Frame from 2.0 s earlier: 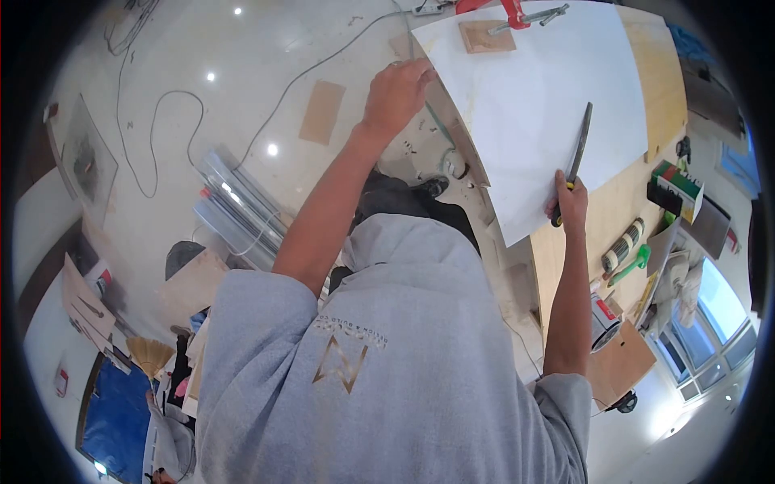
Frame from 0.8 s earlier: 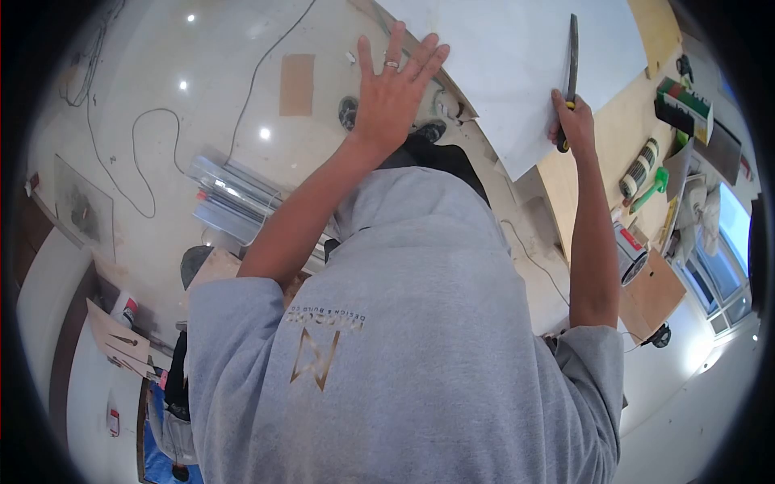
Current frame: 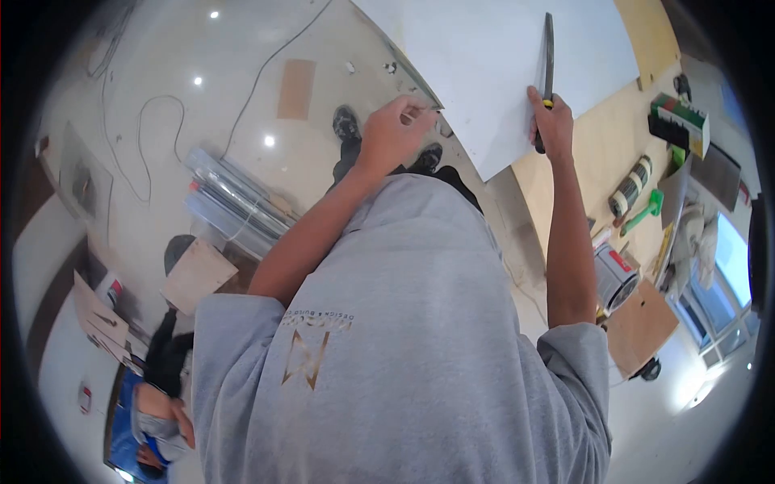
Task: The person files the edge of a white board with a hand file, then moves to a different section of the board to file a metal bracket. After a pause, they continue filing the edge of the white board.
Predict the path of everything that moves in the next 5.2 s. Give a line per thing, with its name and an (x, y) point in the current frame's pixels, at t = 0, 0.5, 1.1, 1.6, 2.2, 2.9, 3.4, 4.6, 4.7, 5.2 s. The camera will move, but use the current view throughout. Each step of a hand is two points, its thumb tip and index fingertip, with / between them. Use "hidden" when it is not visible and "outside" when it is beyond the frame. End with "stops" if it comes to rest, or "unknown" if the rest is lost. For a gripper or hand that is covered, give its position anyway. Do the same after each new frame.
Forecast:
metal hand file with black and yellow handle: (549, 80) (519, 149) (482, 131) (456, 121) (468, 116) (457, 110) (447, 108) (469, 115) (471, 115) (467, 108)
left hand: (431, 115)/(425, 114) (428, 121)/(422, 116) (416, 84)/(431, 85) (412, 83)/(422, 85) (415, 83)/(426, 82) (407, 78)/(417, 77) (398, 76)/(404, 73) (414, 86)/(427, 89) (418, 88)/(429, 92) (420, 92)/(430, 94)
right hand: (529, 88)/(538, 111) (535, 192)/(533, 167) (523, 181)/(510, 145) (488, 152)/(471, 128) (492, 150)/(478, 127) (484, 136)/(470, 115) (473, 133)/(474, 119) (490, 134)/(492, 129) (495, 132)/(497, 128) (480, 123)/(479, 121)

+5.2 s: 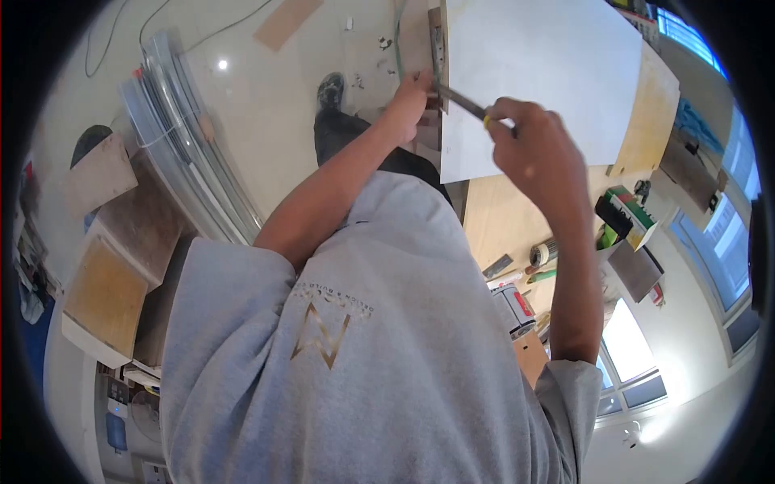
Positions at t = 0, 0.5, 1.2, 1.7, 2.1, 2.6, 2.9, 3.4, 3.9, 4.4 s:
metal hand file with black and yellow handle: (473, 109) (454, 111) (445, 106) (468, 92) (480, 64) (490, 14) (458, 30) outside (450, 28) (477, 79)
left hand: (429, 72)/(433, 80) (425, 76)/(429, 86) (417, 67)/(420, 76) (423, 48)/(423, 52) (427, 24)/(428, 31) outside (412, 2)/(410, 11) outside (408, 4)/(407, 13) (431, 39)/(430, 50)
right hand: (498, 128)/(493, 126) (482, 130)/(481, 128) (473, 128)/(474, 123) (485, 125)/(490, 119) (501, 94)/(502, 74) (524, 33)/(512, 18) (486, 32)/(478, 22) outside (476, 21)/(473, 19) (505, 98)/(498, 77)

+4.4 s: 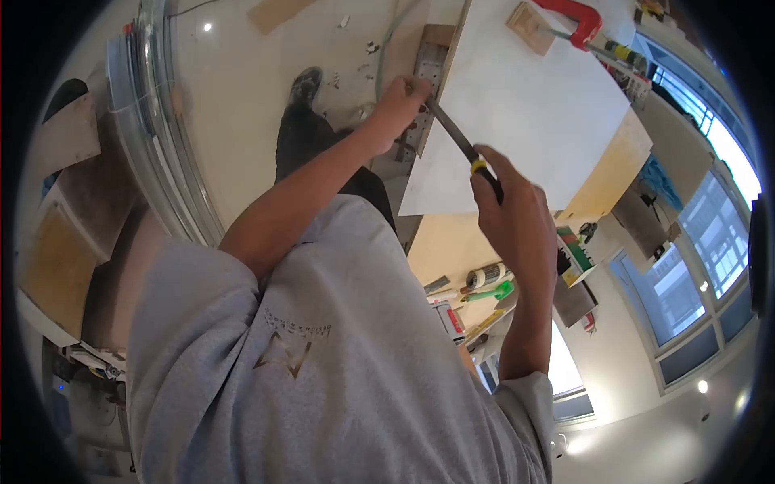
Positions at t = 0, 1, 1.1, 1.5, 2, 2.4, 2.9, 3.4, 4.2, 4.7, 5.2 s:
metal hand file with black and yellow handle: (460, 139) (426, 184) (412, 169) (412, 183) (414, 177) (420, 168) (446, 155) (444, 150) (431, 155) (416, 161) (433, 152)
left hand: (428, 82)/(422, 89) (408, 125)/(405, 125) (399, 121)/(396, 123) (398, 139)/(394, 140) (396, 131)/(390, 133) (399, 122)/(392, 126) (409, 112)/(407, 112) (415, 100)/(412, 99) (405, 102)/(401, 101) (396, 118)/(388, 120) (402, 107)/(397, 111)
right hand: (483, 179)/(482, 153) (440, 221)/(441, 204) (426, 210)/(428, 194) (429, 221)/(431, 211) (437, 206)/(437, 194) (444, 194)/(443, 185) (461, 188)/(459, 181) (457, 186)/(454, 178) (448, 186)/(447, 178) (441, 184)/(439, 176) (453, 181)/(450, 173)

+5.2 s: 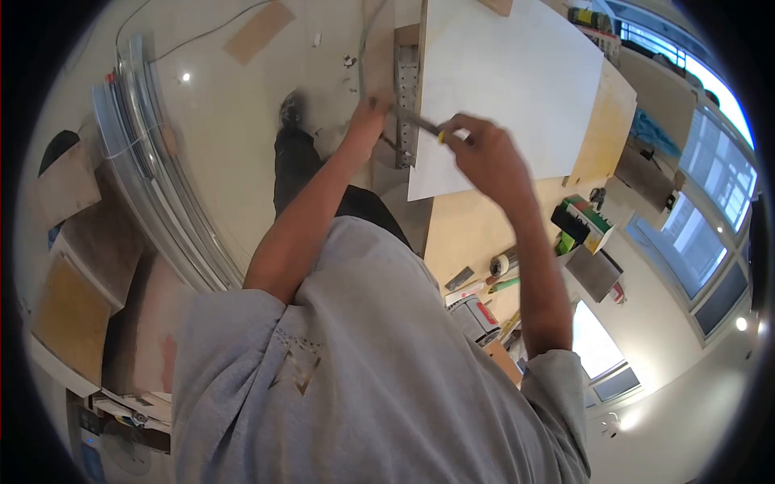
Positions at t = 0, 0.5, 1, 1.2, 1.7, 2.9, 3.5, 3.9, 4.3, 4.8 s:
metal hand file with black and yellow handle: (427, 126) (437, 103) (428, 134) (420, 153) (420, 156) (433, 171) (412, 182) (411, 181) (423, 175) (435, 162)
left hand: (387, 94)/(384, 102) (393, 72)/(385, 77) (391, 98)/(386, 99) (392, 108)/(387, 109) (391, 117)/(386, 118) (397, 133)/(395, 134) (393, 142)/(390, 142) (393, 146)/(392, 147) (393, 142)/(394, 143) (398, 133)/(396, 128)
right hand: (453, 140)/(448, 135) (464, 120)/(458, 115) (452, 157)/(451, 153) (439, 182)/(441, 171) (440, 186)/(441, 175) (453, 197)/(450, 185) (429, 210)/(433, 201) (434, 208)/(435, 197) (441, 192)/(440, 186) (450, 188)/(451, 182)

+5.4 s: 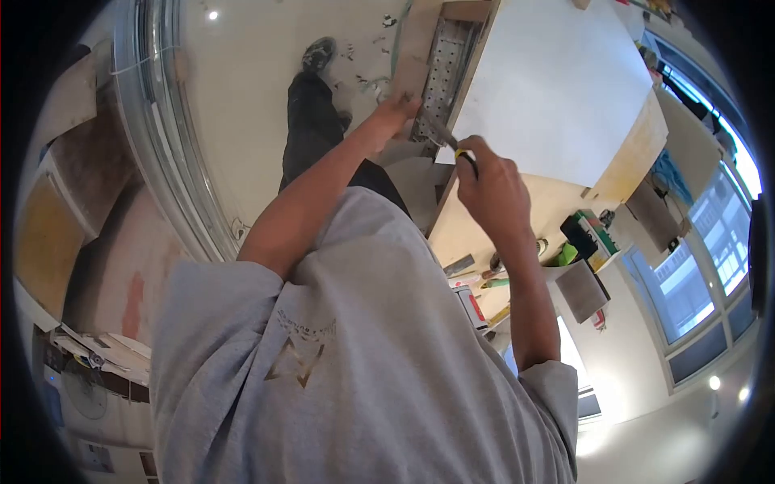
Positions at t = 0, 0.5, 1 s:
left hand: (422, 95)/(413, 94) (426, 114)/(414, 115) (422, 110)/(413, 112)

